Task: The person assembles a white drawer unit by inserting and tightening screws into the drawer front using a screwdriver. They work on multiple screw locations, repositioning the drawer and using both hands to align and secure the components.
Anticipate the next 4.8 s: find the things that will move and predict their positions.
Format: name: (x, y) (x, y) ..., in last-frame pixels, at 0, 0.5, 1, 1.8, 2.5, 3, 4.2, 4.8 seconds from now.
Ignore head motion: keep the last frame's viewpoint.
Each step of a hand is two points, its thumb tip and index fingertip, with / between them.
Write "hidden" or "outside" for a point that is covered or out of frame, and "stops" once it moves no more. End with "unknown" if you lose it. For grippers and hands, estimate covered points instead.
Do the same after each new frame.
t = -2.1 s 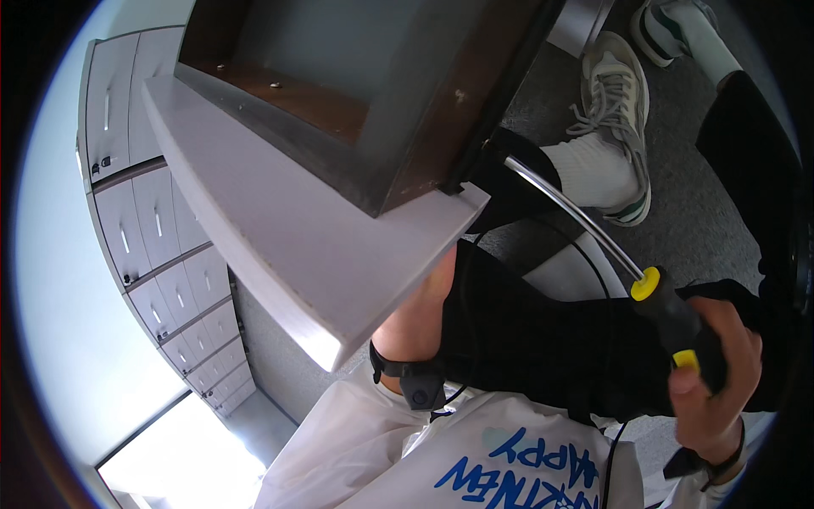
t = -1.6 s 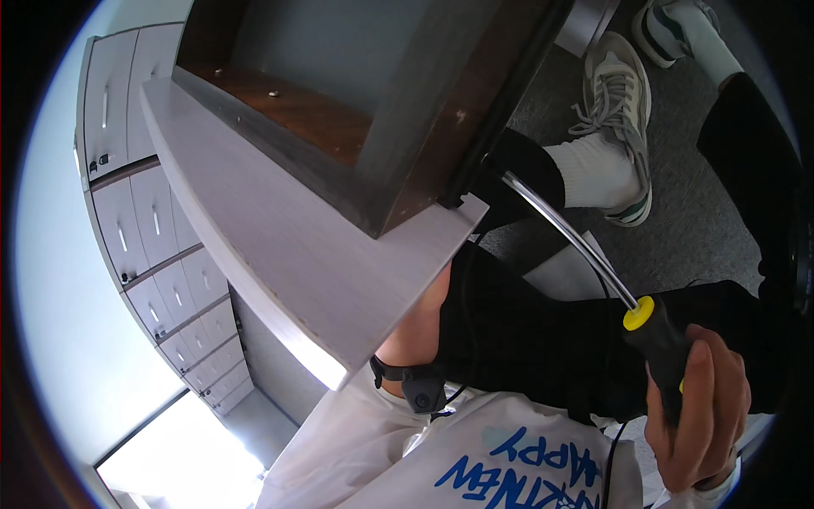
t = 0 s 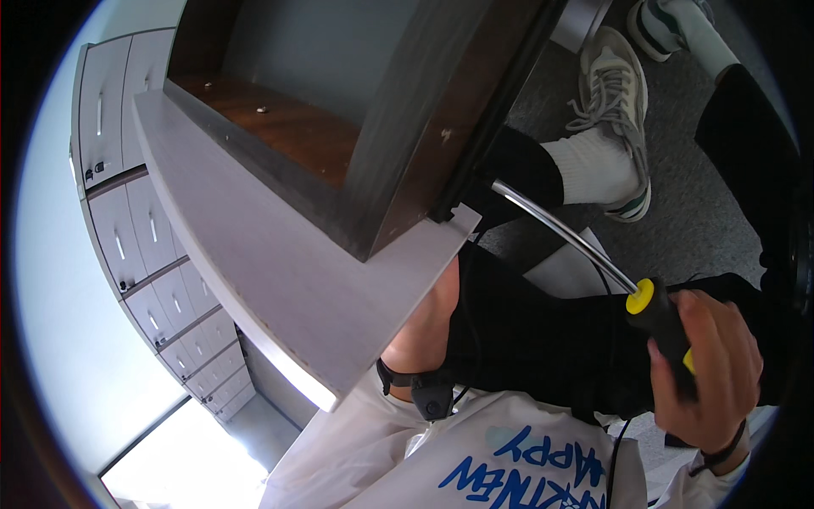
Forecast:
black and yellow screwdriver: (641, 298) (625, 332) (639, 330) (637, 329) (640, 328) (644, 324) (639, 309) (632, 327)
left hand: (336, 216)/(387, 163) (320, 237)/(369, 160) (328, 246)/(374, 175) (340, 238)/(382, 177) (343, 238)/(380, 182) (345, 237)/(381, 187) (352, 216)/(381, 177) (354, 218)/(386, 181)
right hand: (653, 372)/(678, 310) (632, 396)/(677, 338) (672, 383)/(689, 378) (665, 374)/(688, 364) (667, 373)/(688, 372) (675, 365)/(692, 362) (665, 353)/(667, 337) (651, 391)/(699, 351)

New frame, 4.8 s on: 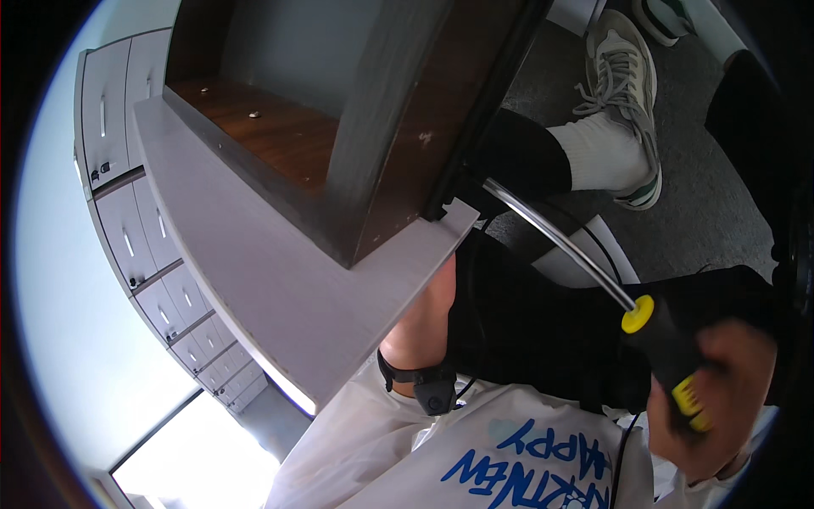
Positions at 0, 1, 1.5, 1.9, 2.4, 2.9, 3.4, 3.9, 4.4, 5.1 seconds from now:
black and yellow screwdriver: (639, 314) (633, 307) (631, 314) (648, 300) (617, 317) (633, 304) (635, 282) (625, 309) (638, 293) (622, 307)
right hand: (658, 383)/(708, 342) (654, 371)/(687, 339) (631, 394)/(691, 326) (663, 374)/(711, 324) (640, 385)/(675, 377) (658, 358)/(691, 345) (713, 298)/(676, 293) (642, 373)/(678, 344) (637, 373)/(680, 308) (635, 342)/(661, 287)

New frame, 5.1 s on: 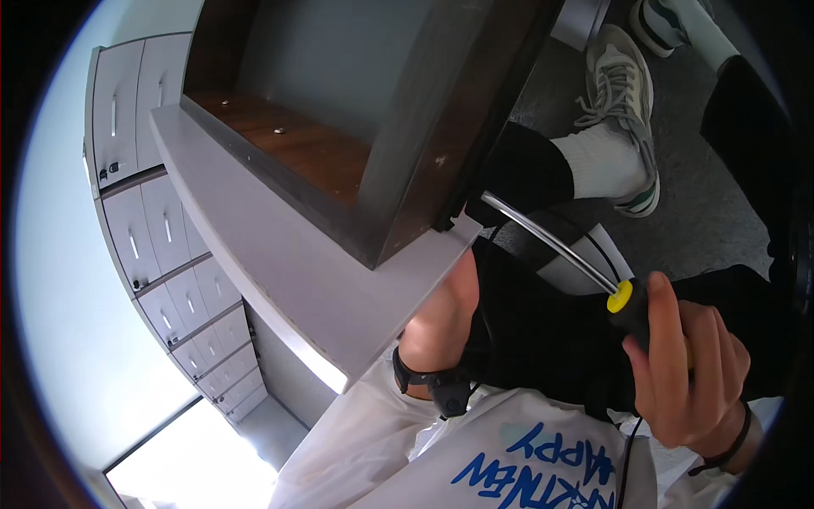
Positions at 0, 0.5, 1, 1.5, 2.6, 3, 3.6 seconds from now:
black and yellow screwdriver: (619, 298) (622, 299) (633, 285) (636, 293) (619, 307) (615, 307) (603, 293)
left hand: (366, 215)/(400, 172) (376, 211)/(395, 170) (365, 214)/(400, 162) (373, 230)/(396, 187) (393, 212)/(405, 188) (394, 229)/(398, 195) (392, 239)/(395, 199)
right hand: (634, 333)/(656, 275) (630, 362)/(653, 285) (649, 359)/(652, 285) (656, 316)/(664, 273) (634, 357)/(650, 282) (631, 359)/(645, 283) (609, 350)/(621, 281)

